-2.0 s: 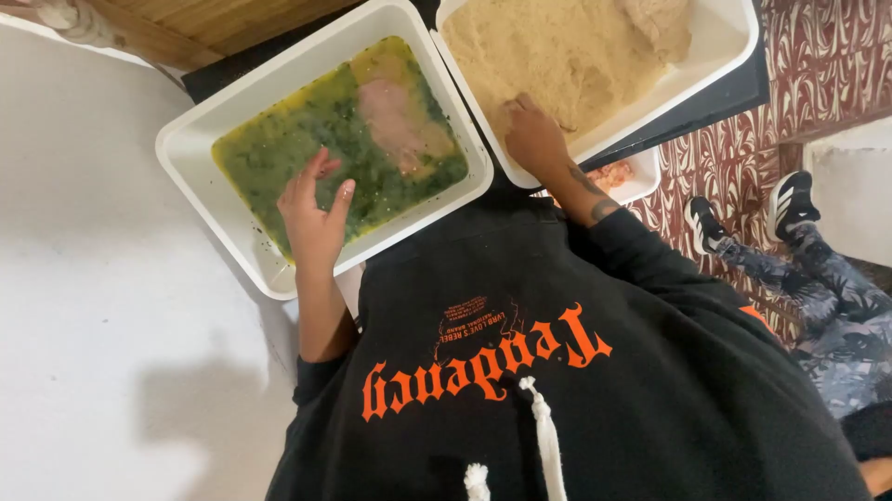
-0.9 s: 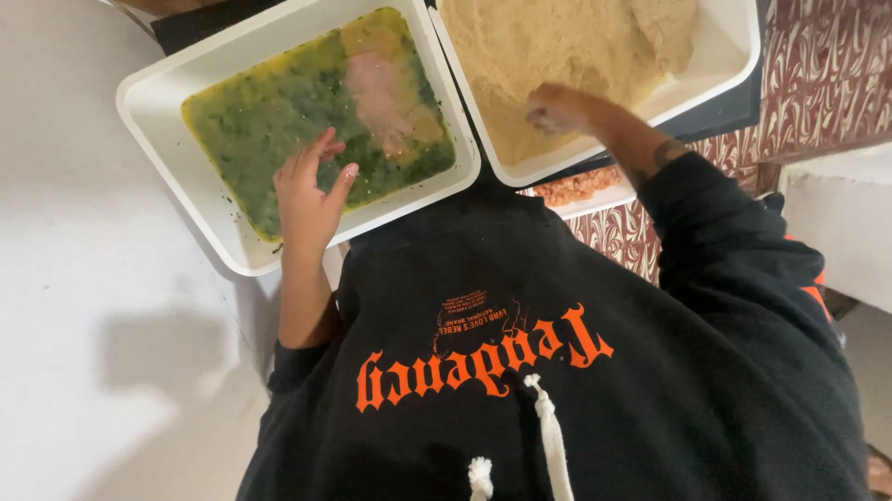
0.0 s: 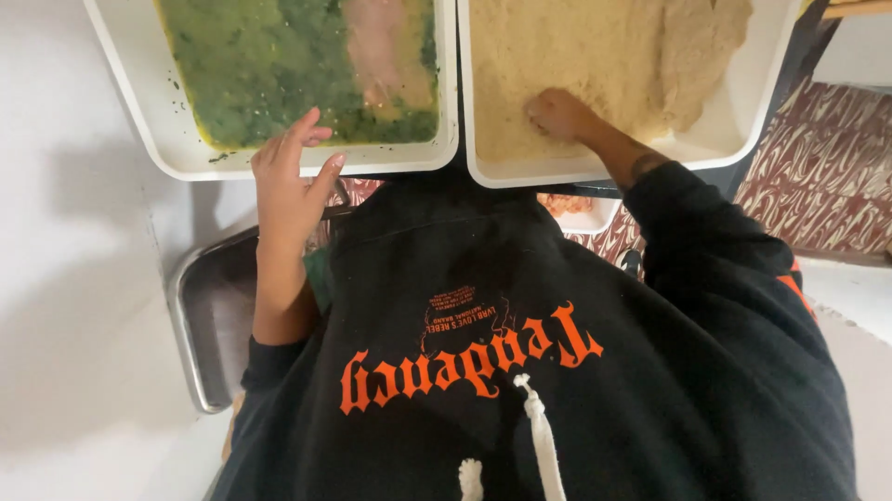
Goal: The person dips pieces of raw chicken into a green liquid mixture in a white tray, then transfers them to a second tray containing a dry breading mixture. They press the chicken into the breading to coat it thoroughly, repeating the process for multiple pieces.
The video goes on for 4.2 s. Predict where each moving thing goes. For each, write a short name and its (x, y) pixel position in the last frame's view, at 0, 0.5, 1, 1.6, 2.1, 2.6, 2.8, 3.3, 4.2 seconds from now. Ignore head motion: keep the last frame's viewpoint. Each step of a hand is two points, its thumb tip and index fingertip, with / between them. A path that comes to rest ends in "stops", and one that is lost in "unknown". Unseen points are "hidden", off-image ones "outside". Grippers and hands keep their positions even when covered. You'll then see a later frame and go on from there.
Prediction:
breaded chicken cutlet: hidden hidden hidden hidden hidden hidden (576, 107) (580, 106) (552, 111)
left hand: (339, 157)/(318, 116) (343, 163)/(319, 123) (339, 163)/(307, 119) (330, 140)/(301, 90) (301, 131)/(273, 81) (271, 104)/(244, 48) (274, 98)/(255, 42) (277, 92)/(265, 37) (280, 92)/(271, 40)
right hand: (529, 109)/(543, 127) (539, 100)/(554, 109) (547, 71)/(548, 87) (527, 73)/(538, 96) (544, 70)/(558, 94) (591, 115)/(587, 117) (542, 121)/(583, 108) (565, 121)/(583, 100) (557, 104)/(567, 118)

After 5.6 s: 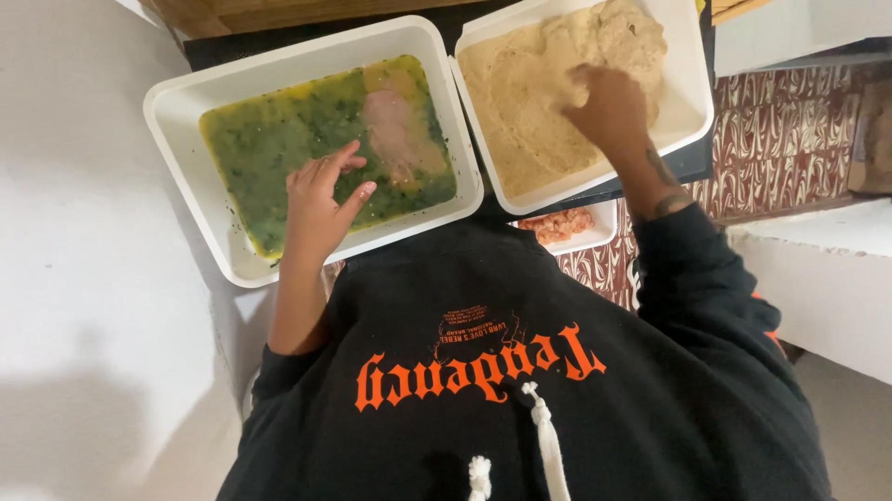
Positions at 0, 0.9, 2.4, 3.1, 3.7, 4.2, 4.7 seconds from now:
breaded chicken cutlet: (569, 50) (564, 90) stops
left hand: (369, 184)/(358, 146) (411, 186)/(396, 147) (417, 182)/(398, 147) (413, 179)/(393, 148) (410, 188)/(395, 155) (417, 199)/(404, 168) (421, 212)/(409, 179)
right hand: (581, 93)/(573, 76) (564, 120)/(565, 124) (565, 135)/(565, 133) (519, 126)/(511, 126) (546, 56)/(592, 14) (517, 78)/(557, 30) (514, 131)/(510, 65)

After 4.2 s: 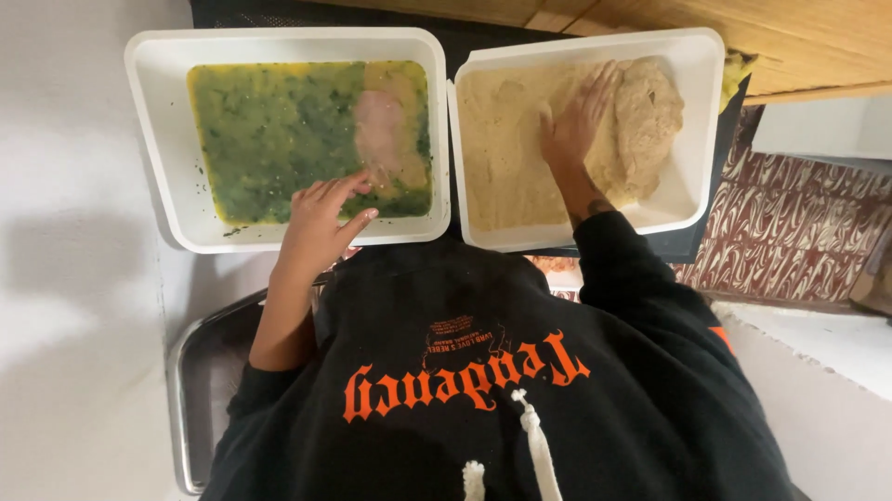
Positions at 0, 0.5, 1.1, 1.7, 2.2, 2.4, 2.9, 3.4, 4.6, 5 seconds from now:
left hand: (374, 209)/(370, 174) (375, 223)/(372, 186) (387, 250)/(378, 216) (381, 254)/(365, 214) (373, 253)/(355, 211) (376, 241)/(360, 198) (468, 199)/(464, 174) (533, 275)/(509, 252) (314, 235)/(349, 210) (307, 235)/(337, 205)
right hand: (526, 106)/(580, 68) (499, 163)/(517, 93) (486, 122)/(492, 85) (484, 116)/(481, 85) (490, 126)/(499, 100) (482, 133)/(489, 106) outside outside (510, 94)/(521, 113) (491, 90)/(493, 114)

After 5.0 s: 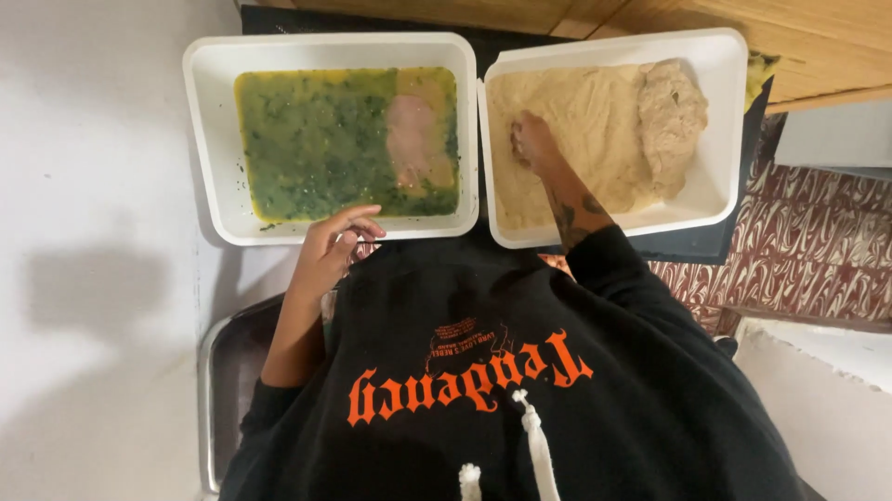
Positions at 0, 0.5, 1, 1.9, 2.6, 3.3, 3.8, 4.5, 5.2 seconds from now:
breaded chicken cutlet: hidden hidden hidden hidden (589, 120) (587, 121) (585, 125) (586, 124) (621, 120)
left hand: (357, 232)/(381, 207) (388, 226)/(406, 203) (383, 224)/(398, 201) (355, 214)/(378, 191) (338, 207)/(370, 191) (333, 190)/(366, 179) (316, 192)/(351, 179) (307, 194)/(346, 181) (309, 195)/(349, 182)
right hand: (520, 106)/(522, 128) (499, 182)/(501, 180) (523, 109)/(523, 136) (583, 123)/(620, 99) (591, 90)/(608, 83) (600, 97)/(595, 104) (598, 124)/(612, 131) (624, 129)/(629, 116) (694, 116)/(693, 99)

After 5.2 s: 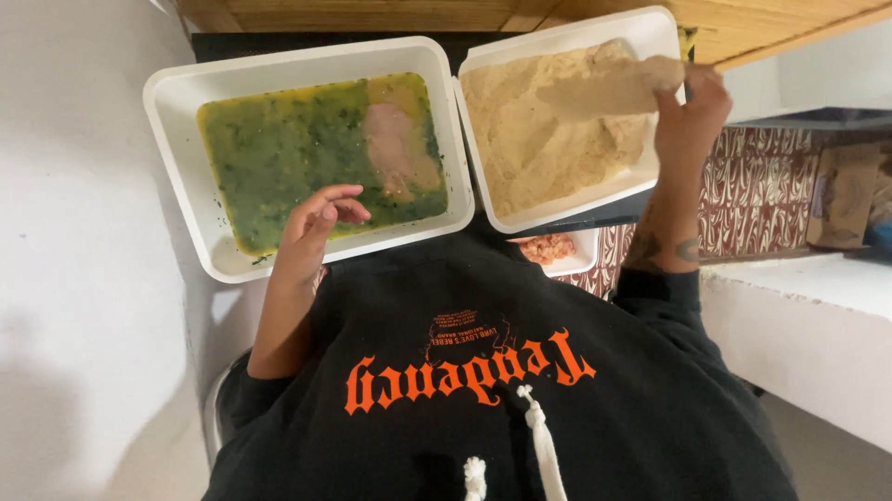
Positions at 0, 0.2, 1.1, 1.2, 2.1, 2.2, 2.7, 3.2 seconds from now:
breaded chicken cutlet: (610, 89) (644, 89) (642, 95) (633, 93) (640, 91) stops
left hand: (334, 205)/(362, 189) (345, 206)/(370, 191) (430, 216)/(436, 203) (431, 217)/(435, 205) (317, 156)/(276, 117) (318, 146)/(273, 106) (387, 120)/(379, 100) (396, 124)/(385, 113)
right hand: (667, 78)/(665, 63) (701, 79)/(699, 70) (647, 49)/(638, 42) (640, 38)/(629, 31) (544, 172)/(552, 160) (547, 171)/(554, 165) stops

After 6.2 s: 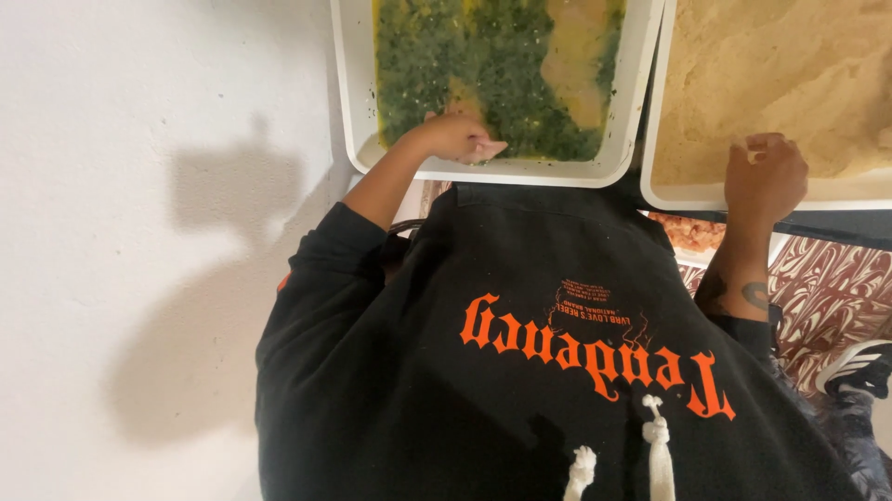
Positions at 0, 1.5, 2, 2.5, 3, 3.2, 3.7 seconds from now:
pink raw chicken fillet: (467, 122) (474, 79) (478, 62) (493, 66) (493, 101) (485, 116) (498, 133)
left hand: (479, 138)/(481, 158) (440, 43)/(431, 54) (459, 20)/(457, 17) (497, 20)/(486, 46) (504, 99)/(493, 112) (502, 120)/(500, 127) (496, 125)/(498, 127)

